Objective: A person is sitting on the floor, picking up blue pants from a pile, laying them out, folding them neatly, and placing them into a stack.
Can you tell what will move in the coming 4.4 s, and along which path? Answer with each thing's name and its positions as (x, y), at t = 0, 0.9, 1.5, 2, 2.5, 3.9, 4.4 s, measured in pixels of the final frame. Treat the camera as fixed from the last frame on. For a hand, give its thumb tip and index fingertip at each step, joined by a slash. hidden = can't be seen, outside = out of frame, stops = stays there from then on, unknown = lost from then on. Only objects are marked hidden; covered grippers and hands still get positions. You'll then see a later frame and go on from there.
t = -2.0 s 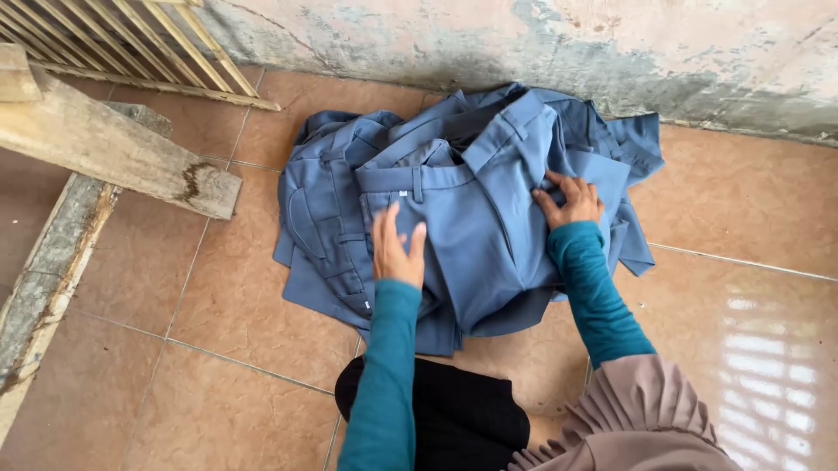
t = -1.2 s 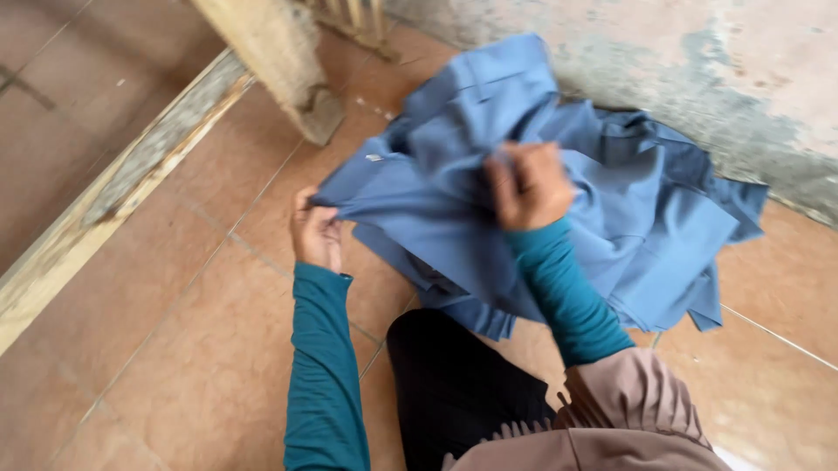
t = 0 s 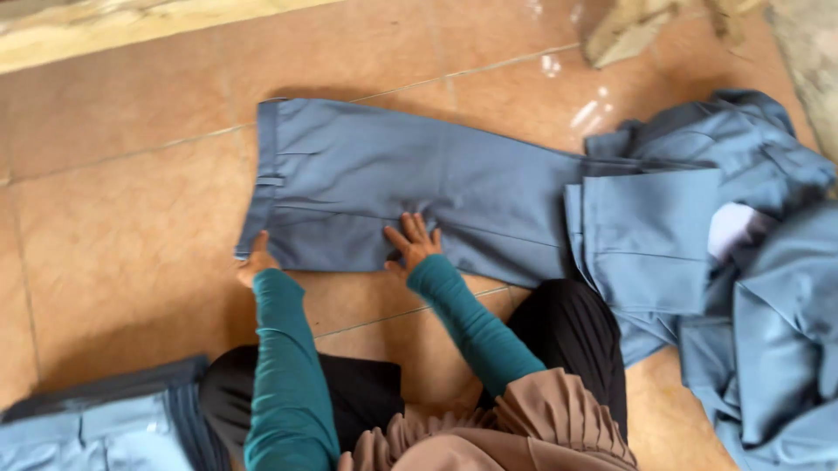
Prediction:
blue pants: (458, 196) (275, 255) (303, 240) (266, 272) (279, 267) (289, 249) (264, 258)
left hand: (272, 222)/(248, 242) (166, 290)/(107, 309) (277, 246)/(260, 227) (296, 216)/(298, 200) (344, 191)/(339, 189) (368, 240)/(364, 236) (383, 301)/(379, 292)
right hand: (387, 268)/(387, 230) (437, 258)/(421, 223) (578, 228)/(588, 196) (527, 214)/(548, 188) (536, 204)/(549, 202) (527, 199)/(532, 175) (560, 247)/(569, 236)

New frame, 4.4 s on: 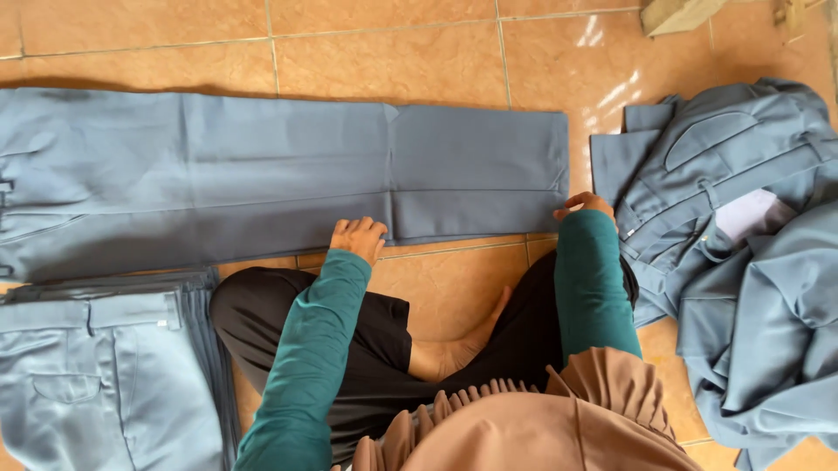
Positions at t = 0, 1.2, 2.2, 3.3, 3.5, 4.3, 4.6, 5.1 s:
blue pants: (268, 177) (279, 187) (289, 223) (285, 213) (298, 205) (299, 197) (295, 196) (292, 190)
left hand: (383, 242)/(380, 232) (407, 261)/(394, 234) (492, 316)/(485, 318) (407, 245)/(391, 217) (409, 247)/(403, 219) (410, 232)/(402, 205) stops
right hand: (560, 218)/(570, 209) (558, 201)/(573, 186) (396, 245)/(398, 201) (428, 242)/(434, 220) (403, 255)/(405, 227) (442, 178)/(450, 146) (485, 152)/(511, 137) (455, 197)/(461, 166)

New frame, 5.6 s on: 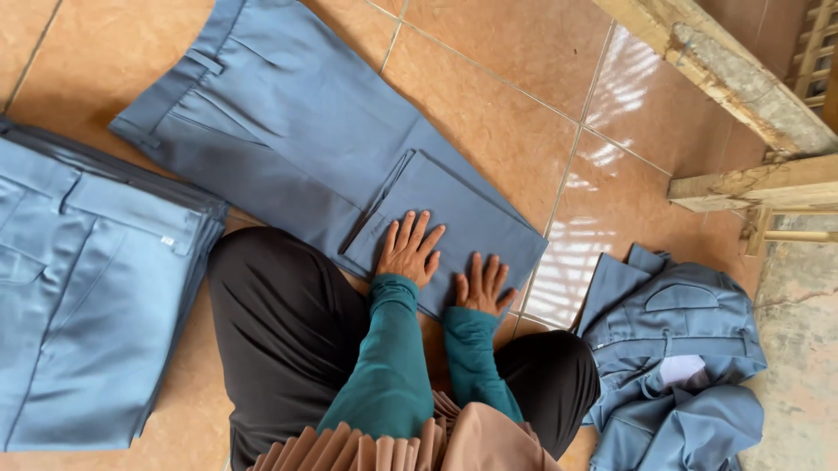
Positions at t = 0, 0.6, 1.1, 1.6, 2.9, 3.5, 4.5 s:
blue pants: (334, 157) (349, 162) (421, 211) (429, 227) (481, 234) (489, 233) (493, 214)
left hand: (438, 254)/(444, 225) (415, 231)/(404, 202) (450, 272)/(449, 252) (424, 305)/(433, 315) (407, 234)/(401, 197) (443, 205)/(438, 177) (466, 172)/(465, 142)
right hand: (469, 285)/(486, 265) (497, 295)/(515, 287) (600, 312)/(600, 299) (531, 222)/(544, 207) (504, 273)/(525, 253) (522, 270)/(538, 255) (488, 229)/(516, 211)

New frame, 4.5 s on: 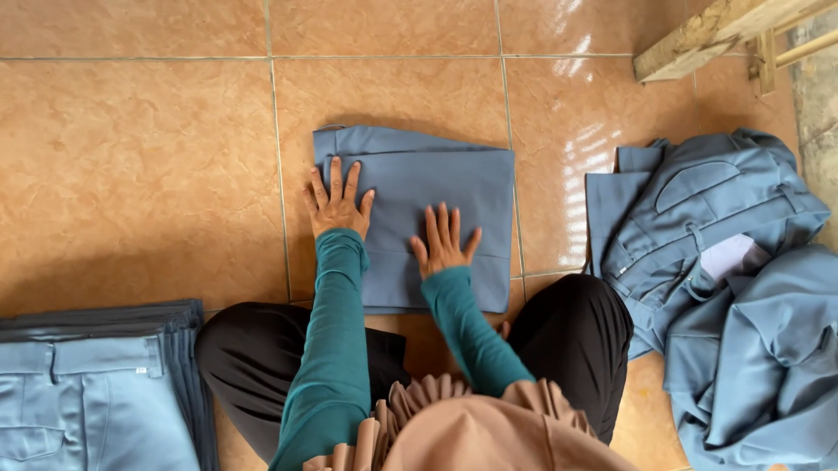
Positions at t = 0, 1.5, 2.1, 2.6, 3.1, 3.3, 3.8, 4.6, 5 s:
blue pants: (416, 220) (376, 239) (349, 203) (397, 229) stops
left hand: (371, 193)/(355, 164) (329, 295)/(328, 278) (437, 230)/(402, 202) (435, 300)/(425, 274) (429, 279)/(427, 248) (368, 239)/(352, 210) (428, 238)/(424, 207) (348, 231)/(305, 228) (346, 233)/(315, 233)
right hand: (418, 236)/(436, 206) (460, 329)/(456, 278) (419, 283)/(424, 265) (489, 283)/(503, 254) (460, 266)/(472, 239) (461, 265)/(473, 237) (459, 265)/(471, 238) (468, 230)/(495, 214) (466, 229)/(479, 219)

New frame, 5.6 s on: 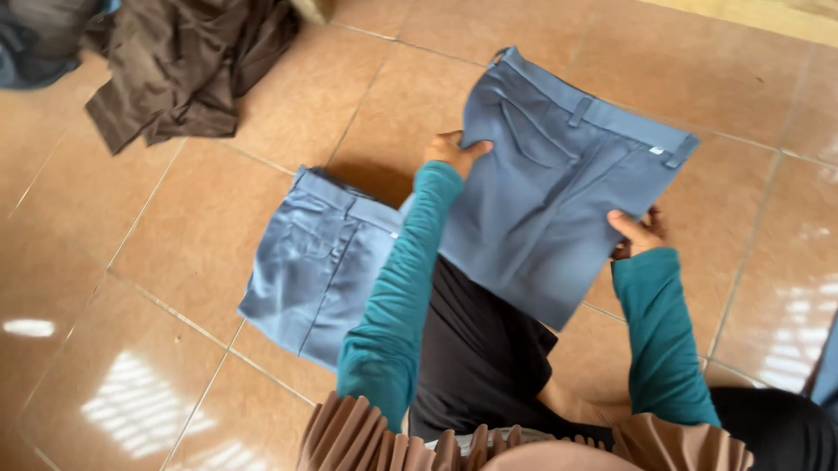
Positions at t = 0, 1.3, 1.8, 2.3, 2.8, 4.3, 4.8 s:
blue pants: (543, 190) (312, 259) (325, 262) (325, 262) (325, 262) hidden hidden
left hand: (486, 148)/(464, 143) (341, 242)/(319, 225) (363, 249)/(339, 229) (385, 234)/(360, 210) (417, 233)/(396, 207) outside outside
right hand: (616, 218)/(632, 205) (360, 217)/(355, 190) (361, 241)/(354, 213) (385, 228)/(382, 195) (418, 228)/(421, 195) outside outside

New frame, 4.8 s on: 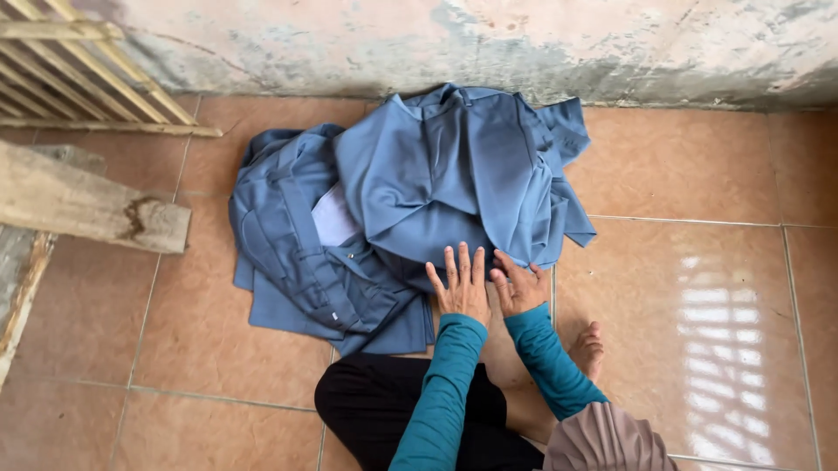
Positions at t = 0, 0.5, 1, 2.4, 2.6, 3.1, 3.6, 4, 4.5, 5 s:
blue pants: (452, 183) (459, 180) (467, 205) (453, 243) (456, 244) (439, 247) (406, 268) (348, 322) (314, 418) (280, 468)
left hand: (478, 286)/(478, 249) (476, 278)/(486, 257) (475, 256)/(450, 233) (290, 319)/(295, 316) (310, 324)/(306, 319) (287, 332)/(301, 315) (260, 362)/(263, 377) outside outside outside
right hand: (494, 271)/(496, 250) (475, 173)/(492, 161) (529, 196)/(535, 193) (361, 331)/(357, 321) (336, 341)/(338, 297) (323, 316)/(314, 305) (329, 374)/(323, 339) (318, 469)/(277, 454) outside outside

